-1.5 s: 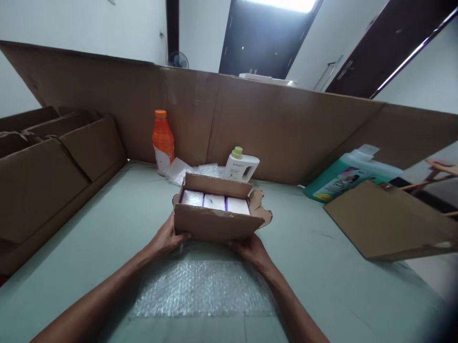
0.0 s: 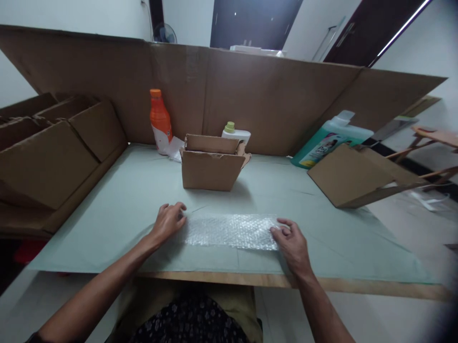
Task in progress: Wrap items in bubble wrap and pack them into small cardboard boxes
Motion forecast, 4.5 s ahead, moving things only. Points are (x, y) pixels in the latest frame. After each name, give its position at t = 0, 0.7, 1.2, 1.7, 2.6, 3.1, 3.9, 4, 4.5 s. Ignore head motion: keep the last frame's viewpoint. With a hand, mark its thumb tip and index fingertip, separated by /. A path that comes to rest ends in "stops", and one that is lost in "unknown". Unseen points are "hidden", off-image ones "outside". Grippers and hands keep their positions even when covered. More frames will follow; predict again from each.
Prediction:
bubble wrap sheet: (229, 232) (206, 221) (210, 225) (205, 228) (210, 228) (207, 235) (218, 206) (221, 175) (218, 148)
left hand: (182, 218)/(186, 210) (190, 215)/(191, 208) (189, 216)/(186, 212) (183, 220)/(176, 203) (199, 230)/(200, 208) (189, 224)/(186, 205) (187, 216)/(199, 216) (189, 184)/(201, 181) (198, 147)/(203, 151)
right hand: (272, 227)/(275, 222) (217, 222)/(214, 215) (229, 220)/(233, 216) (228, 217)/(231, 204) (224, 219)/(225, 221) (222, 230)/(225, 212) (237, 214)/(242, 195) (246, 186)/(254, 163) (236, 150)/(233, 151)

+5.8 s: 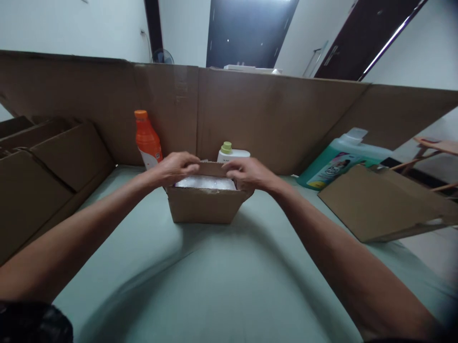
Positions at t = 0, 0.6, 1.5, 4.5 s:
small cardboard box with white cartons: (206, 196) (198, 208) (171, 243) hidden
bubble wrap sheet: (206, 183) (198, 194) (176, 225) hidden
left hand: (192, 168)/(193, 170) (174, 218)/(160, 186) (138, 257)/(137, 231) (139, 321)/(153, 290)
right hand: (234, 174)/(226, 173) (213, 214)/(229, 183) (206, 270)/(226, 213) (237, 284)/(238, 269)

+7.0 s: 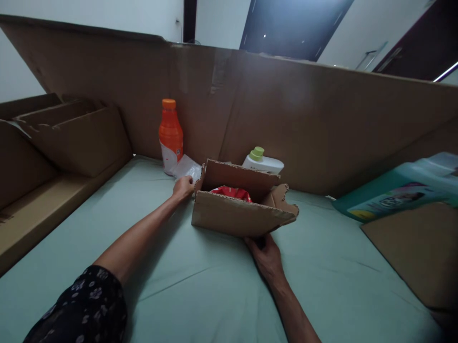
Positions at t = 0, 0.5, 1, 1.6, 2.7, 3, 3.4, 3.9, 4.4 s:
small cardboard box with red packets: (238, 204) (225, 205) (225, 205) (225, 205) (225, 205) (225, 205) (234, 218) (226, 203) (226, 203)
bubble wrap sheet: (195, 177) (157, 250) (191, 318) (199, 319) (212, 310) stops
left hand: (199, 182)/(196, 186) (142, 260)/(147, 257) (154, 275)/(179, 267) (170, 319)/(175, 270) (181, 317)/(190, 279) (188, 226)/(180, 196) (199, 231)/(194, 206) (193, 232)/(187, 203) (147, 294)/(152, 263)
right hand: (247, 235)/(251, 228) (250, 242)/(254, 229) (223, 330)/(215, 308) (211, 320)/(216, 294) (227, 309)/(229, 279) (259, 255)/(265, 234) (247, 238)/(250, 229) (247, 243)/(255, 223) (287, 323)/(287, 301)

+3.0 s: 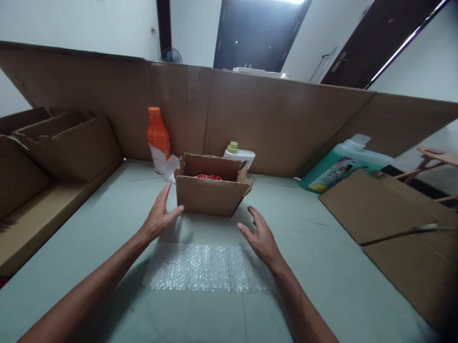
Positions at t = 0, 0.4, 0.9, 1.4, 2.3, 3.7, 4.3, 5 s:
small cardboard box with red packets: (210, 189) (218, 197) (211, 187) stops
bubble wrap sheet: (208, 268) (208, 268) (208, 268) (208, 269) (189, 257) (197, 257) (203, 265) (205, 270)
left hand: (182, 207)/(173, 186) (192, 212)/(186, 193) (187, 213)/(180, 191) (154, 267)/(154, 244) (183, 245)/(181, 230) (183, 256)/(188, 246) (195, 308)/(203, 287) (195, 288)/(200, 283)
right hand: (240, 223)/(244, 209) (231, 213)/(233, 208) (231, 217)/(237, 201) (265, 269)/(265, 256) (197, 251)/(203, 230) (212, 264)/(212, 265) (218, 278)/(219, 286) (214, 297)/(210, 281)

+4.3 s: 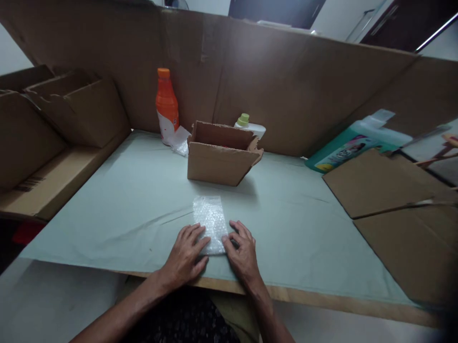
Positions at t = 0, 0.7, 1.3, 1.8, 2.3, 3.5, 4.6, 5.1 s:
small cardboard box with red packets: (221, 157) (221, 157) (221, 157) (221, 157) (221, 157) (221, 157) (226, 170) (225, 186)
bubble wrap sheet: (210, 224) (212, 227) (213, 235) (207, 233) (228, 218) (243, 151) (253, 173) (246, 194)
left hand: (204, 254)/(210, 239) (204, 239)/(208, 236) (200, 237)/(206, 226) (204, 231)/(198, 213) (217, 203)/(212, 182) (206, 162)/(215, 151) (198, 181)/(192, 170) (197, 195)/(192, 185)
right hand: (223, 234)/(224, 240) (220, 246)/(216, 235) (220, 242)/(218, 234) (214, 236)/(213, 229) (236, 221)/(231, 219) (250, 143)/(250, 141) (243, 194)/(243, 193) unknown

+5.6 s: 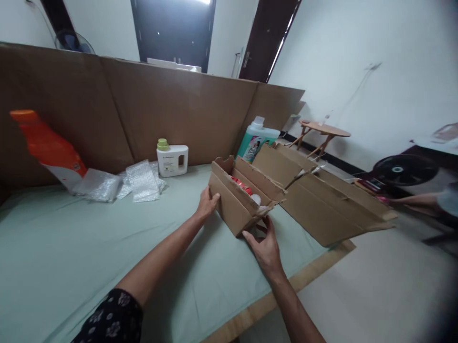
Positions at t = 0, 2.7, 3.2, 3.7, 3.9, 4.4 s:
small cardboard box with red packets: (243, 197) (229, 175) stops
small cardboard box with snack bag: hidden outside (82, 274) (144, 218) (155, 219) (153, 220)
right hand: (245, 228)/(261, 213) (133, 274)/(129, 263) (133, 296)/(146, 255) (165, 234)/(171, 224) (177, 237)/(181, 229) (181, 233)/(183, 232)

